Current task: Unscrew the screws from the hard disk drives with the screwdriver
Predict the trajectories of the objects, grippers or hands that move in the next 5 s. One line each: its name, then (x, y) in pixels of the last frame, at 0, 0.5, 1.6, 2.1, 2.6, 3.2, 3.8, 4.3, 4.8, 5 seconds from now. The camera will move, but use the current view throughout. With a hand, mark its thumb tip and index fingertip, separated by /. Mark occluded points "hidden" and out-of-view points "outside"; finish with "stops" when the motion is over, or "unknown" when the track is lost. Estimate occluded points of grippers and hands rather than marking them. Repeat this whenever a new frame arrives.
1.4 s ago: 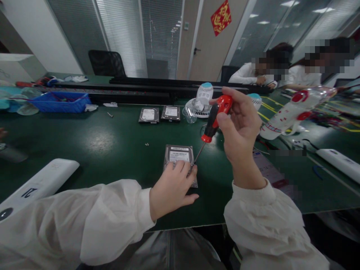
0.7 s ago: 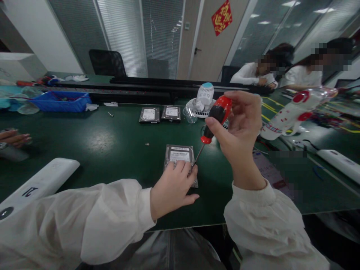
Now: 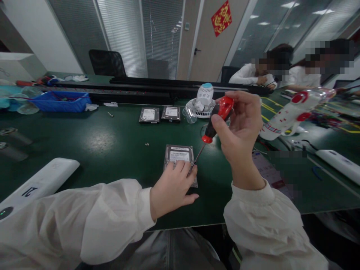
right hand: (213, 119)/(224, 97) (214, 119)/(224, 96) (212, 119)/(223, 93) (220, 119)/(225, 95) (211, 121)/(222, 94) (203, 124)/(222, 95) (208, 119)/(225, 99) (206, 120)/(224, 96) (211, 118)/(225, 96) (214, 117)/(224, 92)

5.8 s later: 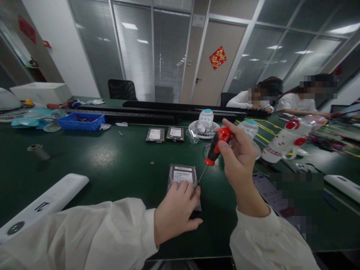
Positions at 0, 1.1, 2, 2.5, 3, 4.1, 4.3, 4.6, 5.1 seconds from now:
right hand: (217, 142)/(222, 121) (210, 144)/(220, 128) (210, 144)/(221, 128) (212, 144)/(220, 127) (215, 144)/(221, 124) (213, 144)/(218, 125) (222, 142)/(221, 121) (210, 144)/(218, 128) (211, 144)/(219, 126)

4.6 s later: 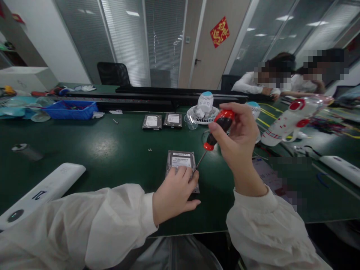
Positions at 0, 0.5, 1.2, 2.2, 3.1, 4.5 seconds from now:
right hand: (210, 126)/(219, 106) (211, 125)/(220, 104) (228, 122)/(229, 97) (213, 126)/(222, 106) (216, 124)/(219, 102) (214, 124)/(225, 107)

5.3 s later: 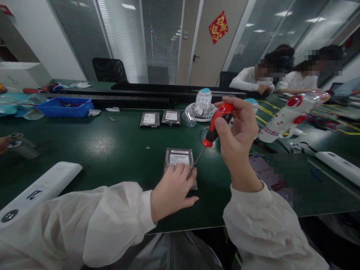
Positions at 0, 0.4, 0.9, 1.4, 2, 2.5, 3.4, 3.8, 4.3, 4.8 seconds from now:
right hand: (216, 121)/(221, 101) (215, 121)/(219, 96) (216, 121)/(221, 101) (213, 122)/(219, 99) (209, 123)/(219, 102) (209, 124)/(221, 101) (216, 119)/(220, 98) (226, 118)/(229, 96) (211, 119)/(224, 106) (219, 116)/(222, 103)

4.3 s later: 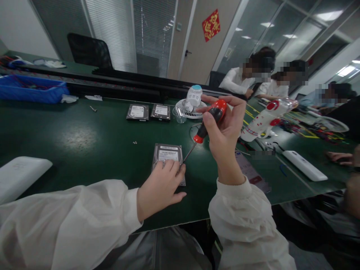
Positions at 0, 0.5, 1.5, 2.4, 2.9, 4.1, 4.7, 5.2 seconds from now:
red and black screwdriver: (204, 127) (204, 127) (203, 127) (203, 127) (205, 128) (208, 125) (223, 149) (206, 174)
left hand: (187, 191)/(183, 165) (186, 191)/(183, 165) (188, 192)/(183, 165) (187, 192)/(183, 165) (187, 192)/(184, 165) (187, 191)/(184, 165) (188, 193)/(185, 165) (188, 160)/(181, 159)
right hand: (204, 115)/(217, 102) (212, 112)/(216, 98) (206, 116)/(216, 100) (211, 116)/(220, 91) (215, 113)/(221, 95) (206, 115)/(226, 97) (215, 152)/(231, 147) (207, 179)/(203, 175)

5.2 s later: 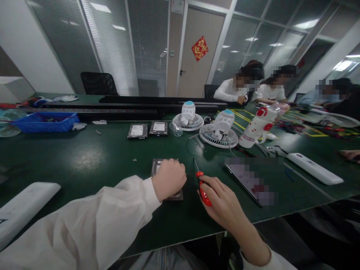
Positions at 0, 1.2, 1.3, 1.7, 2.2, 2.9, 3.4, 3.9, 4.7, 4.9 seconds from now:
red and black screwdriver: (202, 186) (201, 186) (201, 186) (201, 186) (201, 187) (201, 187) (204, 182) (231, 117) (202, 132) (195, 136)
hard disk drive with white label: (167, 178) (167, 178) (167, 178) (167, 178) (167, 178) (167, 178) (167, 178) (166, 179) (167, 191) (167, 191)
left hand: (185, 172)/(178, 172) (136, 151)/(135, 155) (137, 154)/(135, 157) (134, 155)/(133, 157) (133, 159)/(133, 159) (132, 159)/(134, 160) (135, 148)/(136, 148) (191, 207)/(183, 175) (200, 230)/(184, 190) (202, 235)/(182, 183)
right hand: (204, 191)/(199, 187) (201, 191)/(198, 187) (201, 192)/(198, 188) (199, 192)/(198, 188) (199, 192)/(198, 189) (199, 192)/(198, 188) (202, 188)/(206, 182) (231, 102)/(268, 89) (206, 123)/(220, 108) (197, 128)/(209, 109)

